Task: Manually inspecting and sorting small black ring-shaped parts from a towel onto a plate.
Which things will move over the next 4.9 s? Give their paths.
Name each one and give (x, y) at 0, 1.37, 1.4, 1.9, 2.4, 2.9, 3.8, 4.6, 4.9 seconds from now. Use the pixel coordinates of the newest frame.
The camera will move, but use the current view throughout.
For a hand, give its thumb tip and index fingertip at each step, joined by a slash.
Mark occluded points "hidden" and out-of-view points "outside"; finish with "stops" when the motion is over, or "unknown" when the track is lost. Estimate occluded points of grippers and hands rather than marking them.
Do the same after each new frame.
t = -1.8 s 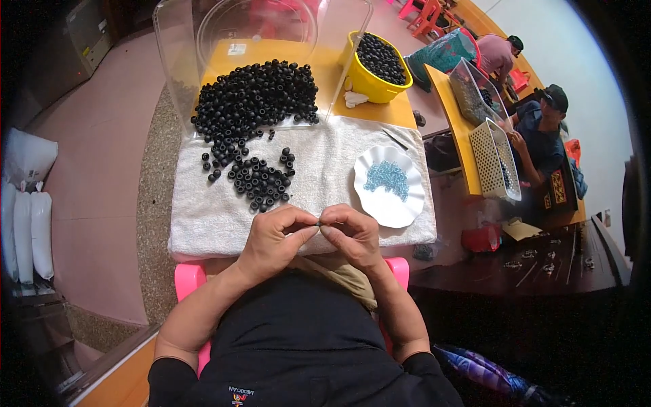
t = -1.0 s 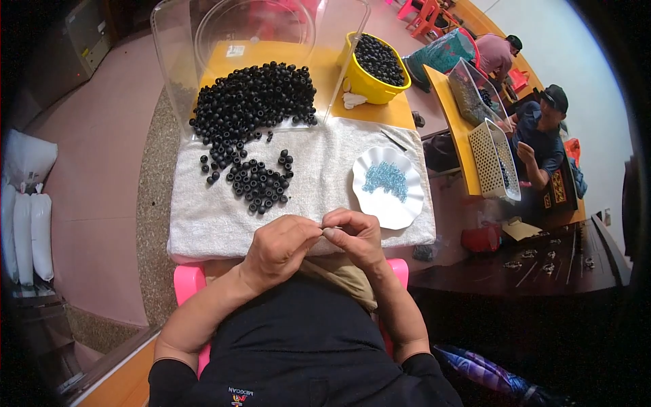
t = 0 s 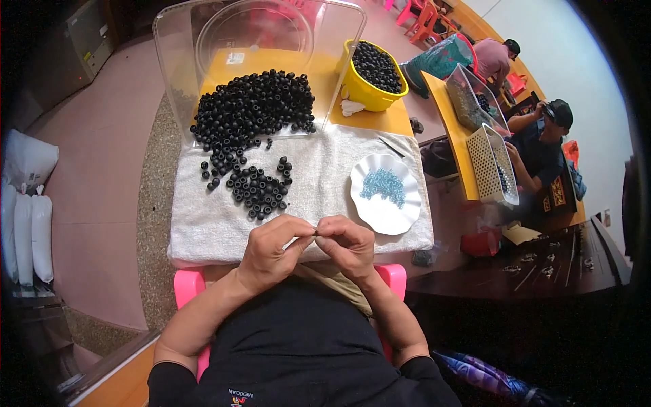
left hand: (310, 238)/(310, 232) (312, 243)/(311, 235) (311, 242)/(311, 235) (309, 240)/(311, 233) (310, 239)/(313, 232) (307, 240)/(306, 236) (308, 244)/(302, 240) (310, 244)/(306, 240) (312, 249)/(309, 245)
right hand: (319, 241)/(318, 234) (323, 246)/(322, 239) (323, 246)/(322, 238) (323, 243)/(322, 235) (321, 243)/(319, 222) (332, 243)/(326, 227) (320, 243)/(318, 234) (323, 244)/(319, 235) (323, 248)/(324, 240)

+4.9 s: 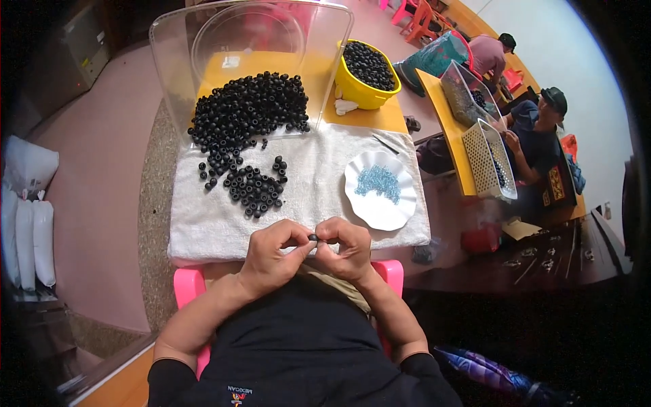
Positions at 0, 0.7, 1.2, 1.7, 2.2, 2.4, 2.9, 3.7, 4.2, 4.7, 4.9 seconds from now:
small black ring: (312, 237) (313, 238) (314, 238) (310, 232) (304, 226) (304, 226) (308, 230) (311, 233) (296, 209) stops
small shiny dark bead: hidden hidden hidden hidden hidden hidden hidden (313, 234) (309, 194) stops
left hand: (308, 244)/(304, 241) (312, 245)/(307, 241) (312, 245)/(307, 242) (309, 237)/(308, 226) (305, 232)/(296, 232) (305, 233)/(294, 234) (306, 237)/(298, 238) (308, 237)/(299, 241) (294, 216)/(293, 209) (291, 209)/(293, 204) (291, 210)/(293, 206)
right hand: (319, 243)/(319, 236) (316, 243)/(323, 236) (319, 244)/(325, 238) (319, 236)/(312, 226) (316, 232)/(308, 216) (318, 233)/(311, 219) (311, 238)/(316, 234) (320, 233)/(316, 250) (317, 202)/(318, 194) (357, 207)/(355, 201) (355, 224)/(353, 218)

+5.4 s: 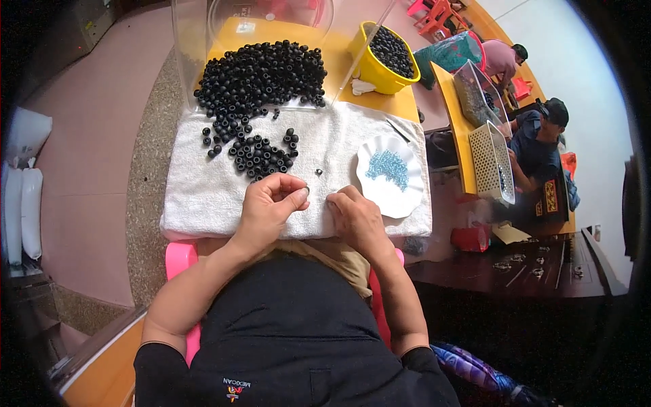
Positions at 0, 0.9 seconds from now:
small black ring: (307, 189) (321, 204)
left hand: (304, 192)/(305, 188) (314, 205)/(316, 201)

